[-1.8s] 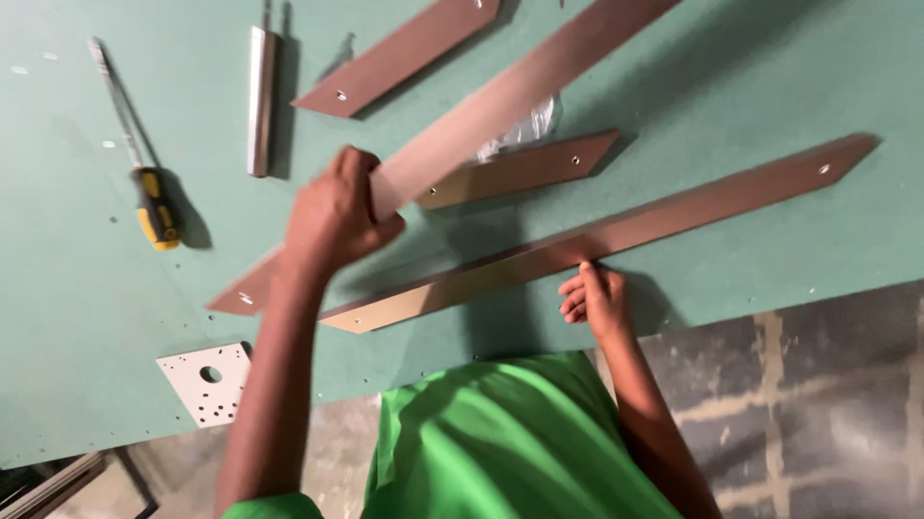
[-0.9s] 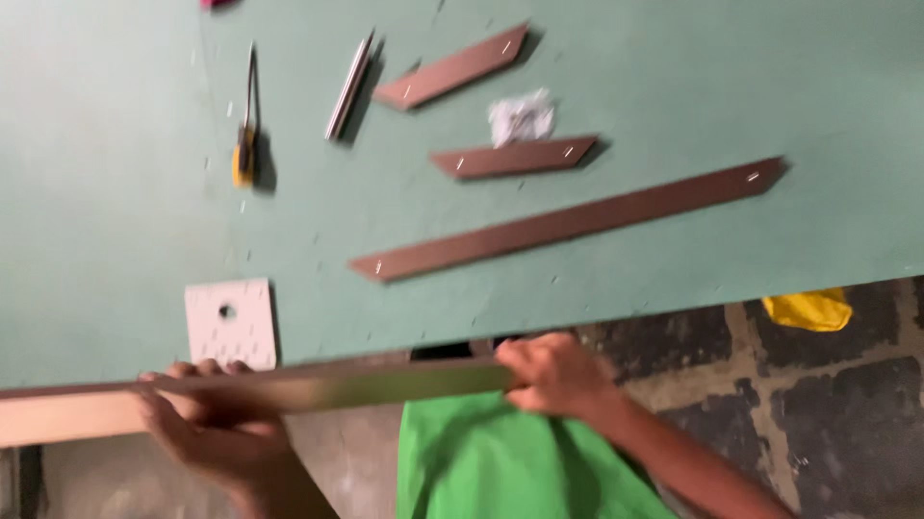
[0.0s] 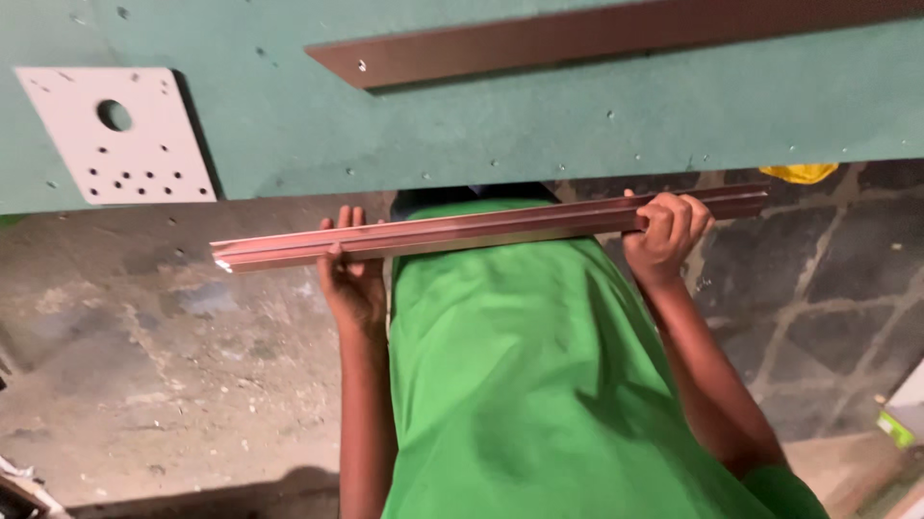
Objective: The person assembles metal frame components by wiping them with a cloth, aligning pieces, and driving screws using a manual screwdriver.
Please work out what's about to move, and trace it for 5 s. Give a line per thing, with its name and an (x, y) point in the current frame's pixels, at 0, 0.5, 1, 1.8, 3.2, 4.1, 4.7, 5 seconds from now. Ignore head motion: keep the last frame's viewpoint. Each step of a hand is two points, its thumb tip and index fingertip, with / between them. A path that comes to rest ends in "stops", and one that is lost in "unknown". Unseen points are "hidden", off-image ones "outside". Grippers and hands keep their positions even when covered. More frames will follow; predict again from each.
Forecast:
long brown mitred metal profile: (494, 228) (481, 225) (480, 213) (484, 218) (483, 201) (488, 225) stops
left hand: (333, 246)/(327, 221) (332, 237)/(329, 210) (350, 198)/(360, 196) (352, 206)/(354, 217) (314, 220)/(322, 222) (443, 154)/(435, 137) outside outside
right hand: (628, 196)/(645, 210) (633, 193)/(641, 193) (631, 203)/(626, 169) (635, 210)/(627, 174) (702, 125)/(750, 64) outside outside outside

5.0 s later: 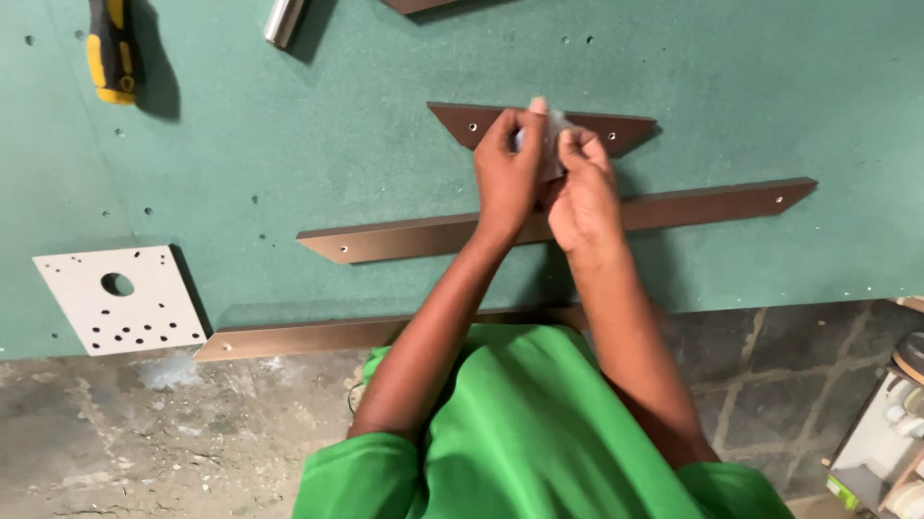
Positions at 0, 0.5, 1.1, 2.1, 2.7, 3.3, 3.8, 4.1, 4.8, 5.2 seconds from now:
short brown mitred metal profile: (570, 128) (570, 128) (570, 128) (570, 128) (570, 128) (570, 128) (570, 128) (570, 128) (512, 225) (479, 281)
small clear plastic hardware bag: (549, 144) (512, 192) (374, 95) (324, 207) (405, 154) (412, 164) (368, 163) (294, 208) (298, 311) (300, 353)
left hand: (548, 112)/(540, 127) (473, 160)/(481, 198) (310, 117)/(354, 132) (296, 235)/(308, 211) (384, 186)/(379, 156) (384, 194)/(397, 164) (344, 196)/(338, 161) (287, 244)/(278, 208) (214, 429)/(203, 424) (432, 345)/(446, 298)
right hand: (570, 137)/(567, 135) (520, 216)/(519, 198) (465, 315)/(466, 316) (696, 167)/(709, 155) (488, 267)/(493, 229) (513, 251)/(522, 212) (509, 248)/(518, 210) (502, 240)/(516, 203) unknown

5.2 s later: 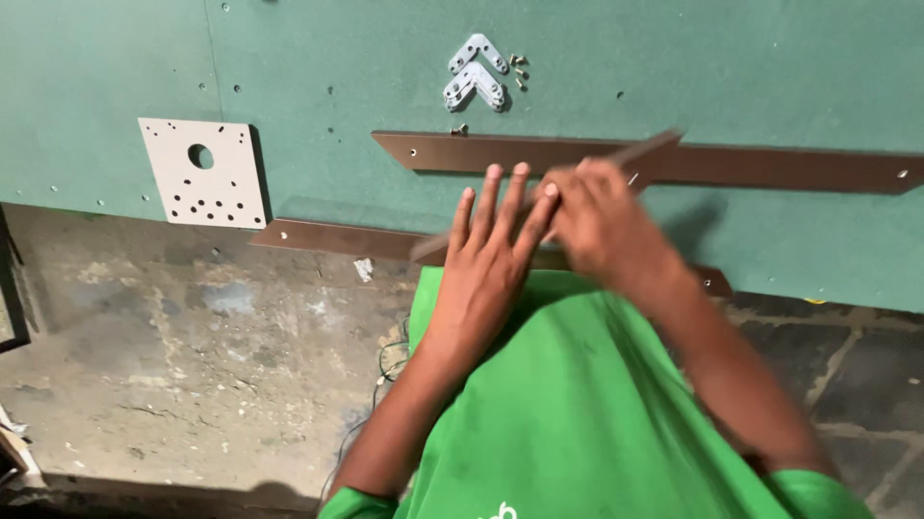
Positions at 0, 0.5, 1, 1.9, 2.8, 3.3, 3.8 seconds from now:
short brown mitred metal profile: (556, 199) (419, 260) (429, 278) (457, 245) (483, 260) (485, 255) (485, 250)
silver L-shaped corner bracket: (475, 76) (475, 76) (475, 72) (571, 206) (572, 179) (565, 184) (551, 193)
left hand: (499, 246)/(529, 182) (448, 290)/(420, 273) (444, 299)/(409, 290) (480, 282)/(447, 235) (497, 293)/(476, 241) (505, 283)/(477, 235) (505, 277)/(481, 220)
right hand: (550, 217)/(546, 184) (591, 77)/(597, 59) (488, 82)/(483, 54) (573, 213)/(581, 194) (609, 193)/(599, 186) (593, 197)/(596, 187) (575, 203)/(572, 191)

